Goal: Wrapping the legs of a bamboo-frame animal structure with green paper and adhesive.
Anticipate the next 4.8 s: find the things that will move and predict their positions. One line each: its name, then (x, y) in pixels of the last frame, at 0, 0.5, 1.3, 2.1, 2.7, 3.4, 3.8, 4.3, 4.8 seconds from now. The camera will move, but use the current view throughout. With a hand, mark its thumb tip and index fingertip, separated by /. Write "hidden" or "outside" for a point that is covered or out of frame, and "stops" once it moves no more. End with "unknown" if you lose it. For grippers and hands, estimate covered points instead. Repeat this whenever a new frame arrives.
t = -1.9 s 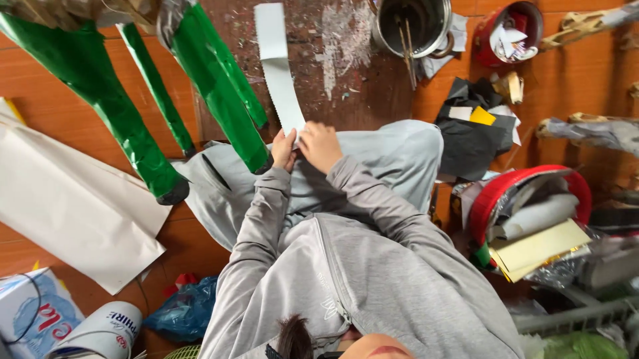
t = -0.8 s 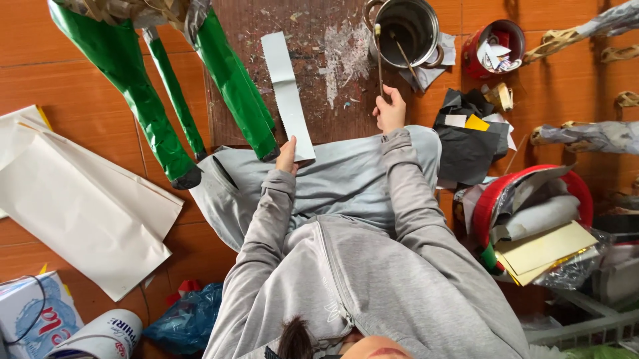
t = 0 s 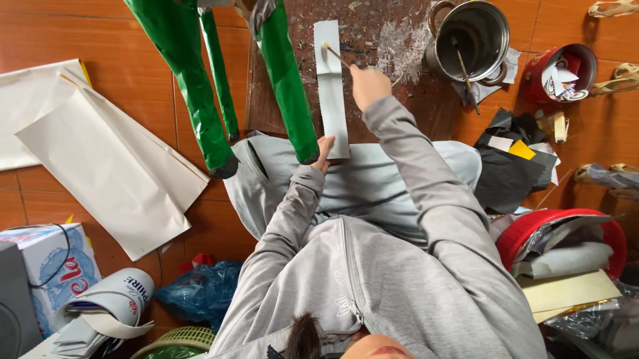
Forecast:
bamboo animal frame with green legs: (225, 45) (225, 45) (225, 45) (206, 8) (216, 47) (267, 47) (251, 52) (253, 40) (260, 35)
green paper strip with white back: (330, 90) (324, 96) (330, 101) (388, 113) (325, 88) (334, 83) (293, 82) (263, 71) (263, 70)
wooden glue brush: (341, 59) (343, 151) (452, 90) (460, 78) stops
left hand: (332, 137)/(332, 135) (328, 142)/(332, 140) (326, 132)/(336, 127) (260, 94)/(299, 88) (269, 159)/(292, 144) (269, 74)/(303, 65) (273, 79)/(294, 100) (262, 80)/(282, 85) (252, 86)/(268, 70)
right hand: (358, 73)/(354, 73) (369, 176)/(358, 159) (454, 118)/(456, 109) (415, 112)/(410, 102) (334, 78)/(326, 73) (359, 89)/(353, 82) (292, 83)/(289, 79) (274, 76)/(281, 75) (284, 123)/(291, 84)

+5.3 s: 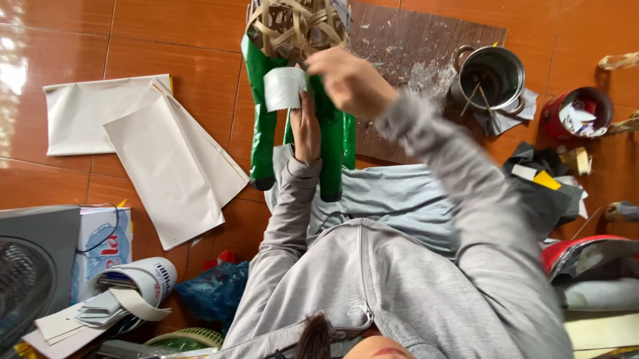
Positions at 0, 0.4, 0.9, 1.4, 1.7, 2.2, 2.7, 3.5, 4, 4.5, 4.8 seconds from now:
bamboo animal frame with green legs: (298, 60) (288, 64) (299, 59) (297, 59) (297, 62) (301, 65) (303, 68) (302, 64) (291, 54) (313, 55) (378, 92)
green paper strip with white back: (287, 88) (315, 80) (339, 72) (336, 76) (334, 82) (332, 78) (329, 72) (329, 64) (329, 64) hidden hidden
left hand: (298, 92)/(296, 70) (335, 100)/(327, 77) (338, 102)/(330, 60) (339, 107)/(329, 63) (342, 111)/(323, 64) (350, 130)/(309, 95) (350, 135)/(313, 104) (295, 127)/(250, 102) (284, 152)/(268, 124) (229, 144)/(219, 118) (289, 188)/(325, 126)
right hand: (322, 94)/(309, 90) (321, 110)/(326, 82) (351, 66)/(346, 70) (341, 59)/(335, 63) (342, 73)/(340, 71) (332, 67)/(365, 31) (319, 60)/(371, 23) (340, 93)/(383, 52) (336, 167)/(359, 112) (331, 163)/(349, 125) (348, 149)/(357, 124)

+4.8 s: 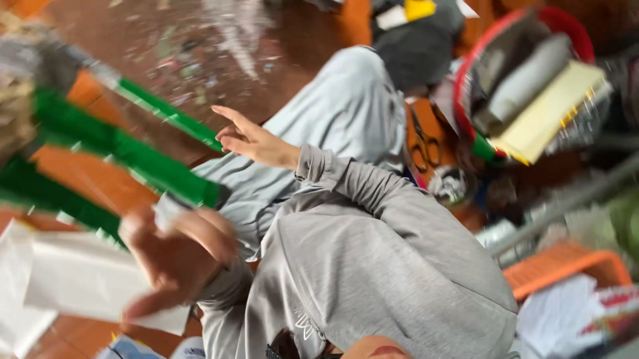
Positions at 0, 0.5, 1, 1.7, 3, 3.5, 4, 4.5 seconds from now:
long serrated paper strip with white back: hidden (470, 156) (469, 139) (483, 124) (351, 184) (335, 187) stops
stack of grey, yellow and foil sheets: (539, 98) (539, 98) (539, 98) (539, 98) (489, 105) (477, 123) (482, 120) (498, 118)
left hand: (127, 312)/(123, 203) (262, 316)/(378, 348) (270, 287)/(381, 303) (334, 161)/(336, 145) (283, 193)/(291, 174) (267, 182)/(267, 158) (260, 178)/(259, 156) (261, 183)/(259, 161)
right hand: (223, 144)/(214, 109) (394, 99)/(391, 91) (450, 160)/(470, 148) (508, 136)/(506, 127) (454, 144)/(465, 138) (445, 132)/(467, 115) (473, 139)/(480, 128) (457, 106)/(469, 108)

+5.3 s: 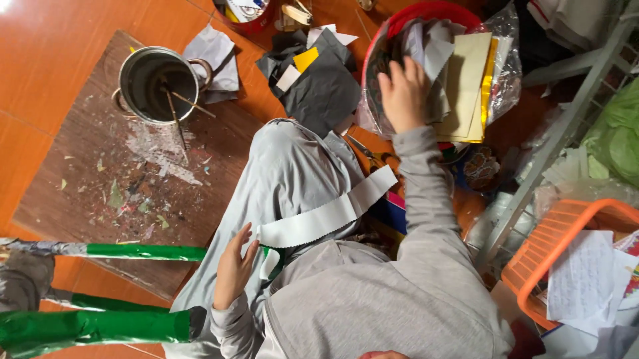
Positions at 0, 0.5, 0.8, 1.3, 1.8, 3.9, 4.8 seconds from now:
stack of grey, yellow and foil sheets: (449, 80) (452, 74) (455, 77) (448, 74) (455, 79) (463, 93) (458, 112)
bunch of white-backed green paper pieces: hidden hidden hidden hidden hidden (424, 89) (397, 132)
left hand: (258, 243)/(248, 224) (258, 236)/(250, 218) (258, 235)/(249, 219) (260, 232)/(250, 216) (258, 232)/(249, 214) (260, 234)/(251, 218) (413, 164)/(402, 141)
right hand: (382, 76)/(392, 63) (435, 97)/(494, 72) (435, 102)/(492, 80) (443, 95)/(481, 85) (396, 100)/(407, 82) (468, 88)/(475, 69) (469, 108)/(460, 98)

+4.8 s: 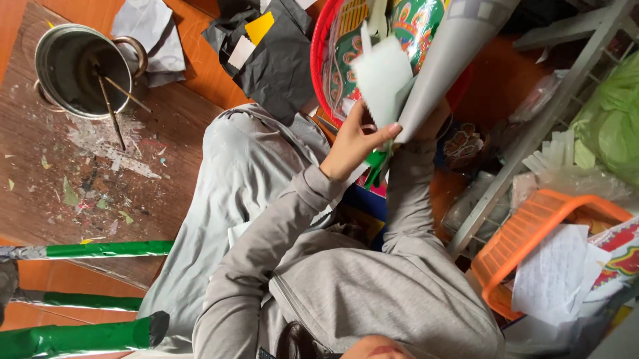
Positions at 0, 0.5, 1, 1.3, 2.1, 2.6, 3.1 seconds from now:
stack of grey, yellow and foil sheets: (449, 60) (493, 55) (492, 54) (480, 65) (449, 60) stops
bunch of white-backed green paper pieces: (383, 85) (327, 112) (211, 177) (212, 185) (205, 183) (205, 190) (202, 188)
round red plastic basket: (384, 60) (384, 60) (384, 60) (384, 60) (384, 60) (428, 30) (392, 46)
left hand: (397, 127)/(386, 98) (318, 123)/(321, 113) (184, 175)/(192, 145) (185, 181)/(189, 152) (174, 184)/(188, 157) (175, 192)/(186, 169) (172, 193)/(182, 171)
right hand: (467, 50)/(456, 38) (488, 57)/(482, 43) (497, 69)/(504, 51) (478, 71)/(488, 52) (333, 126)/(344, 69) (383, 53)/(388, 46) (333, 112)/(343, 76)

